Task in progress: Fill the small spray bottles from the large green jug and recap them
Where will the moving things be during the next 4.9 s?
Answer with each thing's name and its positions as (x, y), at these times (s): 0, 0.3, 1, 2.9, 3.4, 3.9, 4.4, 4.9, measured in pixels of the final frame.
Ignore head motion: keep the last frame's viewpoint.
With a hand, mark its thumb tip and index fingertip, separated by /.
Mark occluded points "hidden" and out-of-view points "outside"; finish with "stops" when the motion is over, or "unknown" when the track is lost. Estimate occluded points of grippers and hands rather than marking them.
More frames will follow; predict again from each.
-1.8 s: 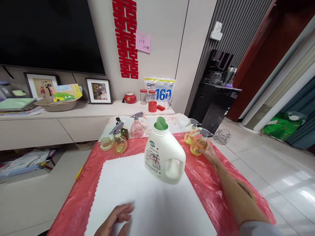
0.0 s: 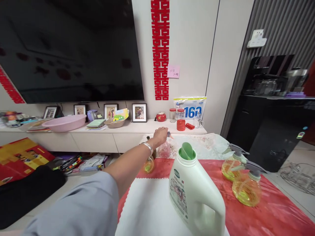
clear pink bottle: (164, 149) (165, 150) (126, 195) outside outside outside outside outside
gray spray head with pink trigger: (168, 134) (169, 135) (133, 154) outside outside outside outside (149, 188)
left hand: (170, 136)/(168, 131) (171, 138)/(169, 133) (132, 156)/(140, 157) outside/(147, 234) outside/(147, 232) outside/(148, 233) outside/(147, 230) outside/(145, 232)

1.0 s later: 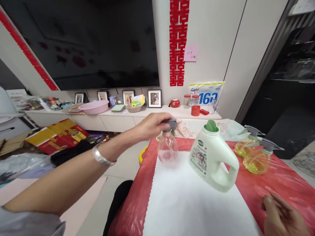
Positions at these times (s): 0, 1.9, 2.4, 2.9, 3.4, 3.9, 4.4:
clear pink bottle: (168, 149) (177, 195) (177, 195) (176, 195) (179, 194) stops
gray spray head with pink trigger: (170, 125) (177, 180) (175, 180) (174, 180) (185, 163) (175, 154) (167, 161)
left hand: (170, 126)/(176, 127) (180, 213)/(177, 178) (181, 213)/(176, 178) (181, 213)/(177, 178) (182, 216)/(176, 177) stops
right hand: (264, 196)/(269, 195) (171, 183)/(175, 169) (171, 183)/(172, 168) (166, 188)/(167, 175) (176, 169)/(178, 158) (173, 159)/(177, 156) (175, 161)/(178, 157)

